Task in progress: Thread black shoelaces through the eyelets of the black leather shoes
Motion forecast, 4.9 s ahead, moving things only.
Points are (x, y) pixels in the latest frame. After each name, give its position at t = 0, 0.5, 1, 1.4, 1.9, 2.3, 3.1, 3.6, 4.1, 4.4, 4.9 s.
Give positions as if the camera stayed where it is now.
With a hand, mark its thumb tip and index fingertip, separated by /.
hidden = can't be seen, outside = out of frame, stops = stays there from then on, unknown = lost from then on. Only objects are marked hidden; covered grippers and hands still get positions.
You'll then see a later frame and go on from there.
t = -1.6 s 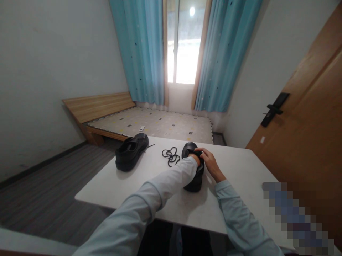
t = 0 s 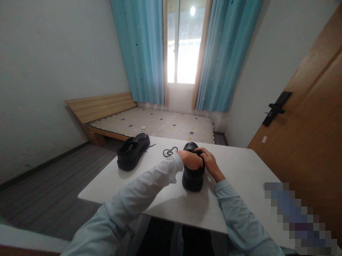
black shoelace: (169, 152) (169, 152) (169, 152) (169, 152) (173, 156) (173, 155) (165, 148) (164, 148) (162, 151) (162, 150) (163, 148)
right hand: (201, 154)/(195, 151) (201, 154)/(195, 151) (200, 157)/(194, 153) (199, 157)/(194, 156) (198, 158)/(196, 160) (197, 158)/(194, 162) (191, 156)/(188, 153) (192, 156)/(188, 154) (194, 153)/(190, 152) stops

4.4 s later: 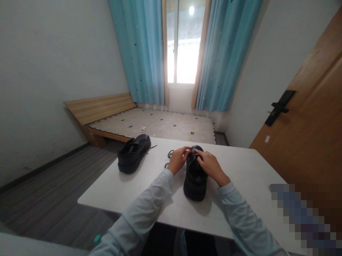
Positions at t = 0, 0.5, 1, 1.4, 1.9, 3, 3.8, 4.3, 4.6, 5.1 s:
left hand: (190, 151)/(192, 150) (195, 161)/(194, 149) (191, 157)/(193, 152) (195, 159)/(196, 151) (195, 155)/(197, 152) (201, 156)/(201, 157) (202, 155)/(200, 156) (203, 156)/(201, 157) (204, 155)/(202, 157) (201, 152)/(203, 152)
right hand: (198, 156)/(193, 150) (198, 154)/(194, 153) (195, 152)/(194, 154) (196, 152)/(194, 154) (202, 145)/(201, 147) (210, 156)/(209, 155) (209, 155)/(210, 156) (209, 154)/(210, 155) (206, 157)/(208, 157) (207, 157)/(211, 158)

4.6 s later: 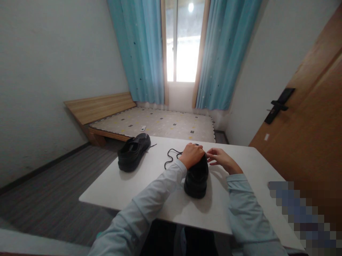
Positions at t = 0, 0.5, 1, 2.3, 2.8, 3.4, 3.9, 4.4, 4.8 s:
black shoelace: (171, 155) (172, 153) (172, 153) (184, 158) (181, 158) (181, 159) (182, 161) stops
left hand: (202, 154)/(201, 155) (200, 151)/(202, 150) (197, 158)/(200, 153) (180, 156)/(179, 155) (187, 146)/(187, 147) (181, 168)/(179, 166) (179, 167)/(179, 166) (191, 147)/(190, 146) (194, 150)/(195, 146)
right hand: (205, 155)/(207, 155) (205, 155)/(210, 157) (208, 154)/(211, 156) (236, 137)/(237, 141) (199, 145)/(201, 147) (199, 145)/(201, 148) stops

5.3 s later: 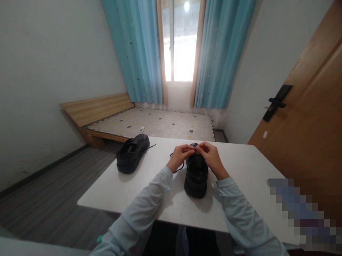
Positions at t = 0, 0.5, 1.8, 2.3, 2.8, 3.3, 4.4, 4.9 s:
black shoelace: (182, 165) (182, 166) (191, 144) (190, 133) (187, 123) (176, 113) (181, 129) (179, 151)
left hand: (197, 152)/(195, 151) (197, 152)/(197, 152) (188, 142)/(187, 143) (186, 118)/(183, 120) (181, 92)/(179, 96) (157, 65)/(155, 69) (177, 92)/(176, 91) (182, 136)/(182, 136)
right hand: (195, 147)/(196, 149) (195, 148)/(195, 149) (205, 142)/(205, 142) (191, 156)/(193, 148) (191, 158)/(197, 142) (191, 158)/(197, 142) (200, 146)/(202, 140) (195, 151)/(194, 152)

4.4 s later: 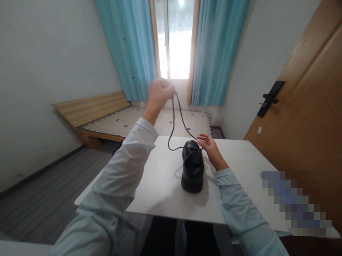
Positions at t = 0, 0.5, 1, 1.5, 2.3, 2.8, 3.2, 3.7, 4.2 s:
black shoelace: (178, 124) (177, 147) (160, 153) (160, 153) (161, 153) (176, 152) (178, 148) (184, 141) (200, 141)
left hand: (173, 87)/(173, 87) (180, 132)/(179, 132) (184, 147)/(184, 147) (185, 149)/(186, 149) (186, 150)/(187, 147) (177, 149)/(176, 150) (177, 147)/(177, 148) (183, 143)/(182, 139) (180, 143)/(180, 143)
right hand: (197, 141)/(200, 135) (193, 146)/(192, 147) (191, 149)/(189, 148) (190, 149)/(188, 148) (191, 149)/(189, 150) (192, 148)/(191, 149) (193, 146)/(193, 148) (209, 135)/(208, 137) (225, 129)/(222, 133)

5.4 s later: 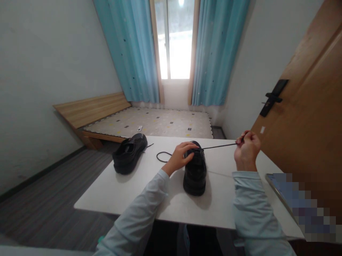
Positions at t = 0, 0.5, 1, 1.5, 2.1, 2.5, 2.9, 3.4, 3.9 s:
black shoelace: (208, 148) (209, 150) (205, 152) (204, 153) (206, 155) (205, 154) (205, 154) (205, 154) (190, 144)
left hand: (194, 154)/(199, 148) (196, 158)/(201, 155) (196, 158)/(199, 155) (196, 158)/(200, 155) (197, 158)/(199, 150) (198, 159)/(199, 154) (198, 158)/(199, 154) (197, 153)/(197, 152) (182, 138)/(183, 141)
right hand: (248, 129)/(246, 134) (237, 129)/(236, 133) (202, 148)/(206, 149) (200, 150)/(203, 149) (200, 150)/(202, 149) (200, 150)/(203, 149) (198, 150)/(202, 149) (200, 148)/(200, 149) (203, 146)/(203, 147)

